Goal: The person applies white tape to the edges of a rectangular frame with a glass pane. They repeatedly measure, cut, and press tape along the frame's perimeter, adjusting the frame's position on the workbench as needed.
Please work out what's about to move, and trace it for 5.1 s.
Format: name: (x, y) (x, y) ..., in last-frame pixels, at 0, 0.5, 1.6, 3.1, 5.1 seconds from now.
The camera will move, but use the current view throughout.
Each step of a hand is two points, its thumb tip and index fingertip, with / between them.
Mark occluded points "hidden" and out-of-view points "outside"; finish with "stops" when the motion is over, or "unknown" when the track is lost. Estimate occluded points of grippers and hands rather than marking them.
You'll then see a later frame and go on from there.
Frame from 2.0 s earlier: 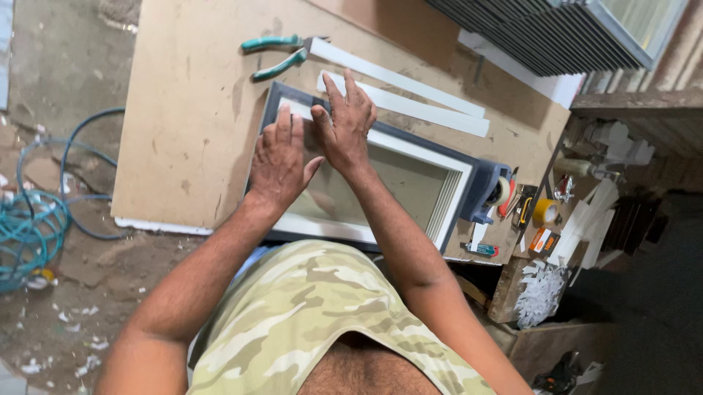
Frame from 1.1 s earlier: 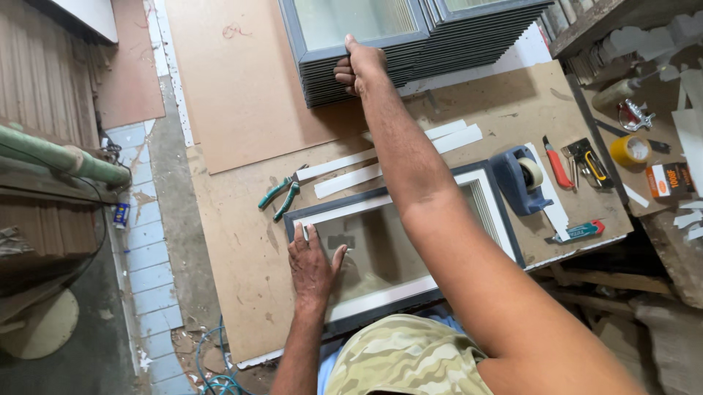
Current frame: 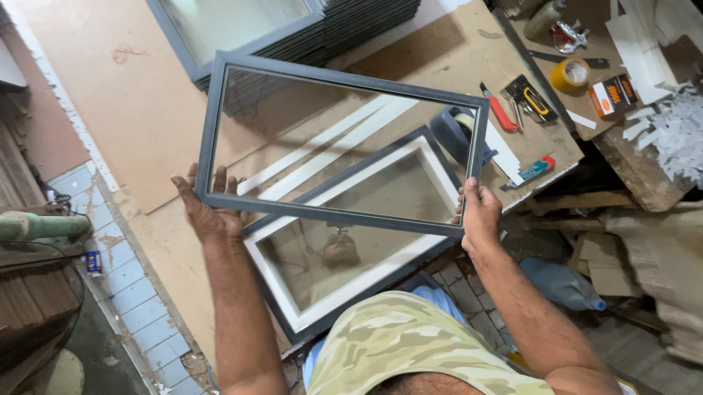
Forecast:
gray rectangular frame with glass pane: (346, 143) (348, 238) (337, 243) (326, 274) (326, 274)
long white strip: (319, 140) (319, 140) (319, 140) (319, 151) outside
left hand: (183, 182)/(203, 172) (272, 316)/(267, 312) (283, 344)/(268, 334) (321, 154)/(319, 151) unknown
right hand: (470, 178)/(459, 192) (468, 209)/(471, 207) (470, 266)/(484, 250) (490, 276)/(496, 269) outside

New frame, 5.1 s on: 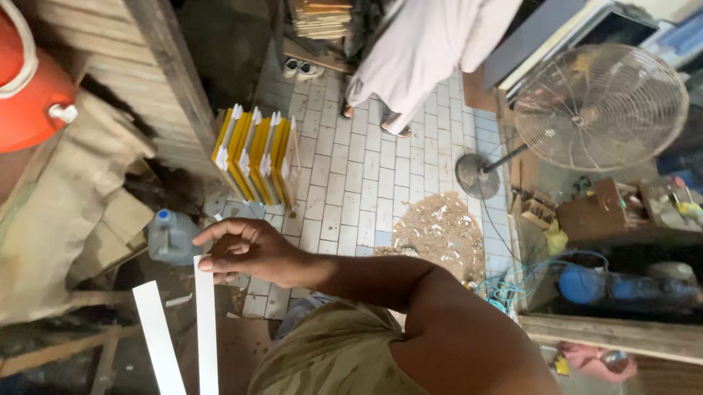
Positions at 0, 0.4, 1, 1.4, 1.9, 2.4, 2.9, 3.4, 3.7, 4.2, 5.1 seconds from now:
long white strip: (207, 327) outside outside outside outside outside outside stops
right hand: (211, 265)/(198, 247) (71, 250)/(47, 238) outside outside outside outside outside outside outside outside outside

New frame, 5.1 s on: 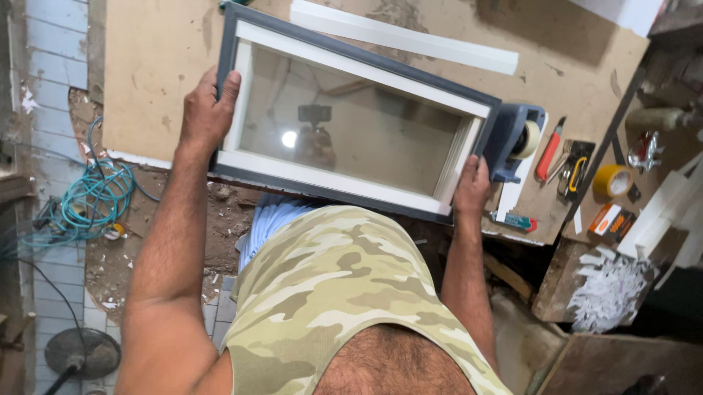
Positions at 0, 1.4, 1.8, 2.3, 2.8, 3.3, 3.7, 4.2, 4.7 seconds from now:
gray rectangular frame with glass pane: (351, 115) (310, 88) stops
short white strip: hidden (511, 143) (504, 166) (433, 157) (321, 143) (367, 144) (426, 124) (429, 112) (428, 111)
right hand: (472, 158)/(473, 153) (486, 177)/(503, 178) (482, 189)/(497, 184) unknown

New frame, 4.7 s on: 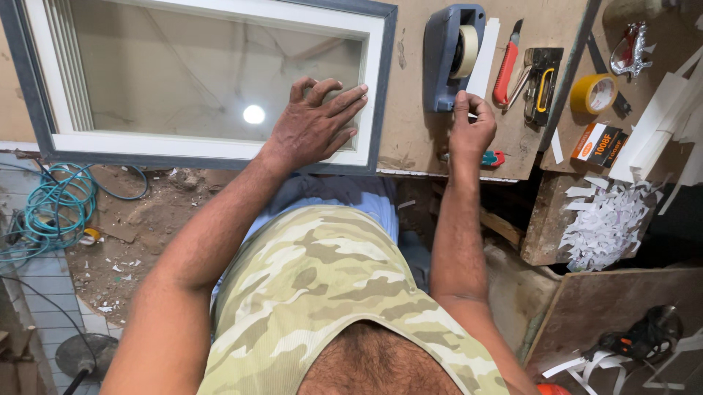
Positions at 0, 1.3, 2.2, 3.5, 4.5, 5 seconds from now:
short white strip: (371, 93) (379, 109) (377, 95) (376, 93) stops
left hand: (354, 129)/(361, 96) (356, 152)/(367, 119) (355, 155)/(369, 102) (353, 154)/(368, 101) (349, 152)/(367, 93) (349, 153)/(367, 94)
right hand: (462, 91)/(467, 94) (455, 129)/(456, 132) (370, 164)/(385, 151) (453, 119)/(469, 119) (463, 102)/(465, 109) (461, 106)/(469, 111)

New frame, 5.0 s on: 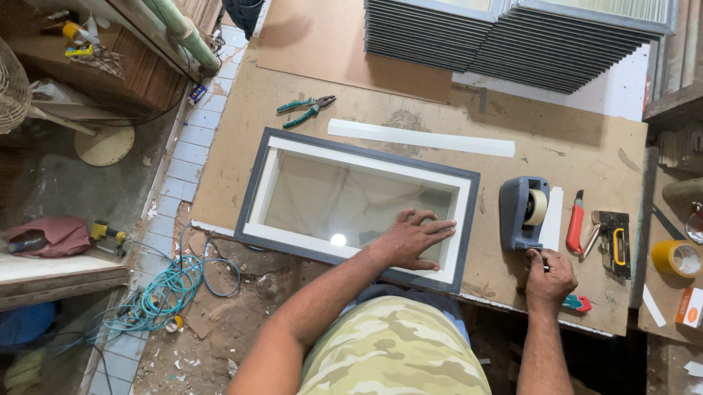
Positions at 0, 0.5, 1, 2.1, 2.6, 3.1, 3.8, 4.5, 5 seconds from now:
short white strip: (457, 230) (451, 230) (437, 230) (432, 242) stops
short white strip: hidden hidden hidden hidden hidden hidden (521, 254) (523, 251) (550, 234)
left hand: (434, 273)/(451, 231) (446, 261)/(447, 232) (449, 243)/(445, 235) (422, 217)/(415, 201) (425, 220)/(415, 199) (427, 223)/(418, 203) (424, 223)/(433, 202) (424, 220)/(428, 186) (449, 221)/(440, 192)
right hand: (530, 251)/(538, 256) (480, 264)/(487, 259) (443, 253)/(451, 236) (448, 202)/(449, 204) (433, 195)/(437, 195) (430, 202)/(449, 176) (512, 274)/(531, 276) (511, 273)/(523, 283) (532, 267)/(533, 269)

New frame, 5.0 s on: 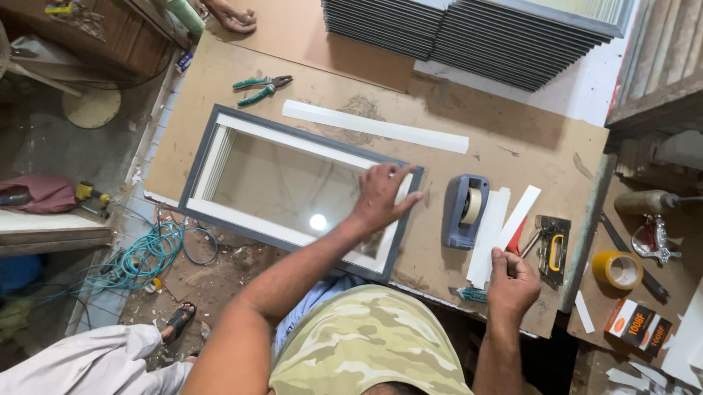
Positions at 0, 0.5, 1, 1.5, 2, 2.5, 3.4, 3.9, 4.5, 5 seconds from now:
short white strip: (515, 222) (407, 266) (398, 257) (392, 220) (378, 221) (352, 217) (239, 167) (222, 153) stops
left hand: (418, 198)/(413, 168) (429, 235)/(438, 223) (407, 244)/(420, 231) (392, 209)/(398, 208) (377, 208)/(382, 198) (350, 210)/(355, 204) (238, 166)/(232, 152) (217, 168)/(225, 147) (216, 179)/(225, 146) (215, 192)/(230, 148)
right hand: (493, 252)/(494, 254) (451, 251)/(432, 245) (416, 272)/(415, 261) (472, 231)/(482, 232) (471, 228)/(466, 234) (462, 245)/(461, 251) (434, 294)/(435, 295) (316, 282)/(322, 291) (246, 241)/(251, 239) (216, 205)/(240, 200)

